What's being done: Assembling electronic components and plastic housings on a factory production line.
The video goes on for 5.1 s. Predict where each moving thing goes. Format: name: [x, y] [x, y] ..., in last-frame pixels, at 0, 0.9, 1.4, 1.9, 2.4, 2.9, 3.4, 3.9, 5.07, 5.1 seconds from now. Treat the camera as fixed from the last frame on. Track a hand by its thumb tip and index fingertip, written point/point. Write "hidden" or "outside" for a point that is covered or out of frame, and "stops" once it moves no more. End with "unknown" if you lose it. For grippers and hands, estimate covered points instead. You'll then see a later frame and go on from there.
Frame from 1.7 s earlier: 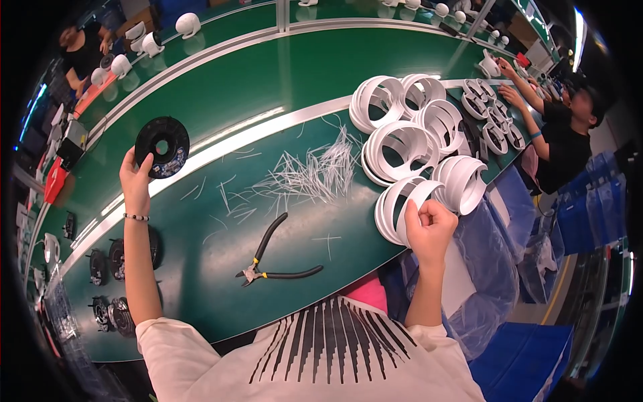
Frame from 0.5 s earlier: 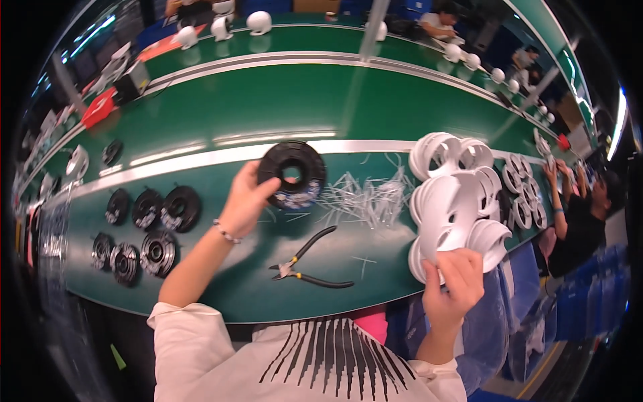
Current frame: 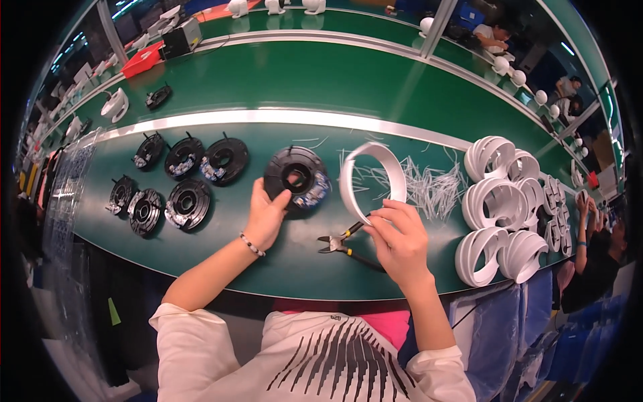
black disc with circuit board: [296, 180] [260, 174] stops
white plastic housing ring: [374, 185] [320, 195] stops
white plastic housing ring: hidden hidden hidden hidden hidden hidden [281, 347] [319, 226] [385, 168] [381, 168]
left hand: [289, 190]/[279, 172] [308, 324]/[316, 315] unknown
right hand: [370, 229]/[373, 219] [344, 281]/[368, 259] [348, 275]/[366, 259] [347, 277]/[358, 259] [347, 275]/[355, 257] [360, 275]/[359, 263] [314, 338]/[322, 313] [357, 236]/[342, 222] [378, 210]/[429, 151] [370, 210]/[424, 148]

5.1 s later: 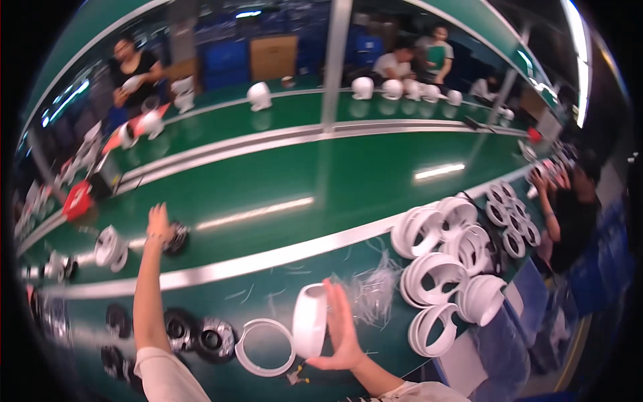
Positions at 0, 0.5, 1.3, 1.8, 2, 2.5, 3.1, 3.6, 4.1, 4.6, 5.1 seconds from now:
white plastic housing ring: [311, 321] [322, 322] [296, 275] [274, 289] [275, 287] [279, 280] [283, 272] [276, 285] [270, 295] [269, 303] [280, 290]
black disc with circuit board: [175, 238] [198, 228] [265, 275] [259, 280] [246, 289] [261, 290] [275, 271] [273, 286] [270, 294] [271, 302] [280, 290]
left hand: [187, 226]/[176, 203] [193, 223]/[181, 217] [276, 285]/[273, 265] [291, 319]/[291, 278] [290, 316]/[295, 295] [269, 280]/[270, 256] [265, 277]/[287, 265] [257, 257]/[287, 255] [259, 262]/[290, 259] [253, 261]/[295, 264] [263, 256]/[297, 256]
right hand: [312, 358]/[349, 284] [307, 359]/[342, 289] [302, 303]/[338, 230] [287, 327]/[309, 240] [293, 317]/[314, 234] unknown

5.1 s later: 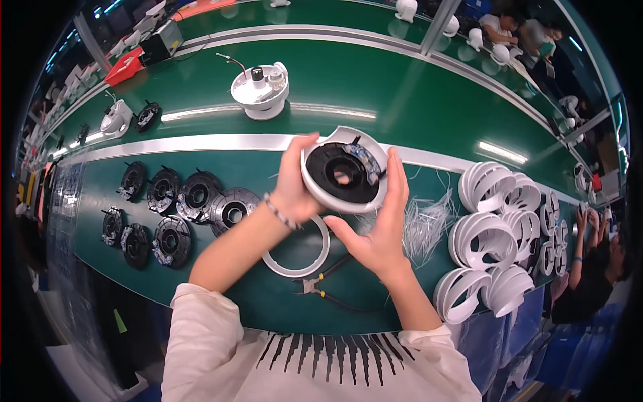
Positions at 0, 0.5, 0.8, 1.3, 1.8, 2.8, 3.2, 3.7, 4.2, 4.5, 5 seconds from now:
white plastic housing ring: [345, 172] [353, 119] [359, 112] [362, 114] [464, 134] stops
black disc with circuit board: [343, 174] [353, 116] [358, 112] [359, 114] [463, 134] stops
black disc with circuit board: [149, 116] [149, 116] [149, 116] [149, 116] [149, 116] [149, 116] [149, 116] [149, 116] [149, 116] [229, 105] [224, 101]
black and yellow cutting pliers: [321, 285] [321, 285] [321, 285] [363, 293] [376, 143] [362, 35] [384, 27] [422, 17] [373, 286] [345, 306] [347, 292]
left hand: [319, 135]/[356, 147] [333, 100]/[342, 109] [341, 95]/[341, 102] [346, 98]/[344, 103] [301, 76]/[300, 72] [321, 70]/[323, 71] [329, 70]/[336, 70] [376, 176]/[385, 168] [247, 93]/[243, 88] [222, 107]/[213, 90] [223, 101]/[221, 87]
right hand: [329, 221]/[395, 157] [344, 325]/[329, 269] [349, 312]/[336, 268] [388, 316]/[383, 278] [408, 168]/[360, 155] [358, 68]/[357, 65] [334, 70]/[335, 64] [434, 45]/[428, 23] [386, 301]/[382, 270] [350, 319]/[354, 296] [343, 307]/[349, 274]

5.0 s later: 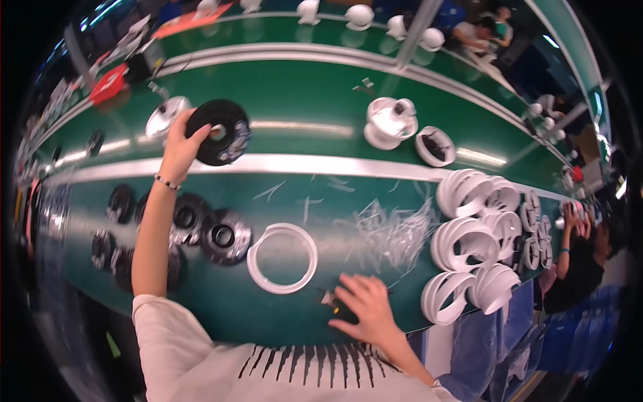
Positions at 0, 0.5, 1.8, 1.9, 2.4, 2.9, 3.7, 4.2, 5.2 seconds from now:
white plastic housing ring: [282, 258] [277, 261] [273, 205] [272, 207] [260, 211] [255, 222] [253, 212] [260, 215] [302, 186]
black disc with circuit board: [218, 132] [195, 196] [224, 187] [210, 195] [224, 204] [220, 220] [184, 224] [200, 232] [302, 198]
left hand: [209, 127]/[207, 113] [236, 170]/[242, 158] [244, 165]/[294, 169] [243, 166]/[291, 171] [247, 168]/[290, 169] [235, 171]/[298, 181] [250, 170]/[289, 181] [254, 173]/[298, 186] [284, 204]/[282, 173]
right hand: [335, 321]/[338, 288] [283, 298]/[277, 231] [277, 250]/[310, 165] [279, 253]/[315, 162] [275, 253]/[305, 167] [283, 269]/[294, 172] [292, 224]/[287, 201] [295, 230]/[297, 205] [339, 236]/[351, 193]

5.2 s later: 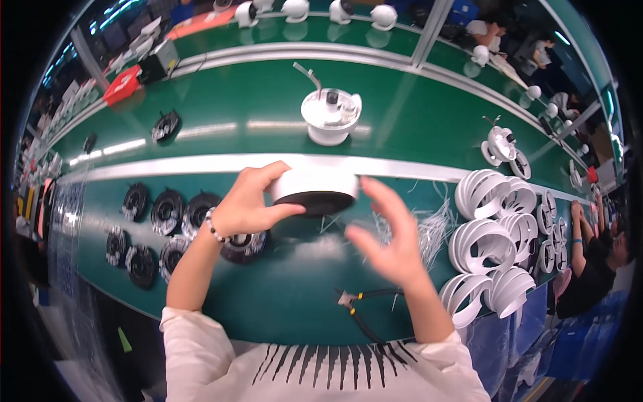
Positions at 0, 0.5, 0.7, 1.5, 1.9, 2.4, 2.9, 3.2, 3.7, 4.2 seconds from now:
white plastic housing ring: [314, 188] [278, 109] [327, 122] stops
black disc with circuit board: [314, 202] [253, 112] [274, 113] [406, 135] stops
black and yellow cutting pliers: [356, 303] [356, 303] [356, 303] [428, 265] [408, 230] [413, 233] [414, 256] [370, 338] [332, 346] [328, 333]
white camera base with wires: [331, 115] [331, 115] [331, 115] [384, 143] [371, 195] [380, 204] [371, 172] [360, 131] [273, 113] [445, 122]
left hand: [298, 204]/[296, 172] [242, 125]/[246, 116] [262, 133]/[266, 112] [368, 162]/[375, 140] [339, 211]/[360, 170] [339, 218]/[371, 172] [341, 190]/[352, 141] [333, 150]/[339, 126] [266, 118]/[270, 111] [426, 123]/[426, 119]
right hand: [354, 237]/[366, 192] [361, 340]/[368, 286] [371, 329]/[368, 290] [428, 293]/[396, 277] [421, 252]/[384, 253] [415, 254]/[390, 262] [415, 281]/[394, 284] [375, 357]/[363, 335] [342, 364]/[326, 337] [339, 353]/[325, 326]

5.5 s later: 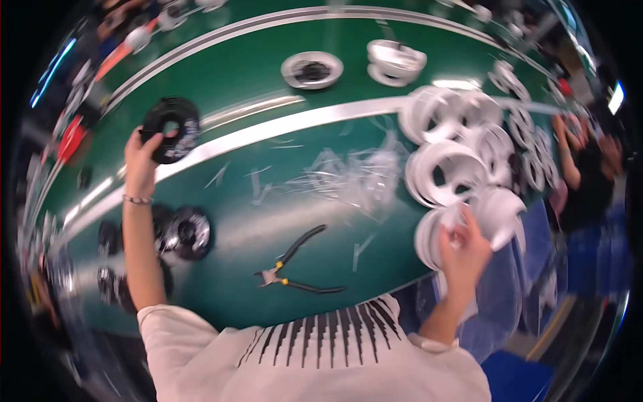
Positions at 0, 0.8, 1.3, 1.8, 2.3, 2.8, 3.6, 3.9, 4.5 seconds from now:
black disc with circuit board: [171, 130] [152, 215] [237, 226] [214, 242] [222, 240] [248, 219] [261, 200] [280, 189] [248, 87]
white plastic housing ring: [447, 233] [278, 264] [256, 224] [257, 231] [254, 233] [271, 219] [290, 200] [301, 191] [261, 85]
left hand: [160, 133]/[159, 122] [186, 220]/[189, 198] [260, 261]/[255, 212] [218, 218]/[254, 205] [201, 218]/[262, 199] [258, 235]/[265, 172] [257, 184]/[288, 181] [263, 169]/[288, 166] [244, 85]/[224, 97]
right hand: [441, 228]/[460, 205] [293, 301]/[268, 237] [256, 267]/[285, 173] [262, 274]/[280, 176] [259, 278]/[263, 181] [254, 265]/[312, 175] [305, 216]/[303, 185] [321, 210]/[324, 171] [418, 249]/[428, 245]

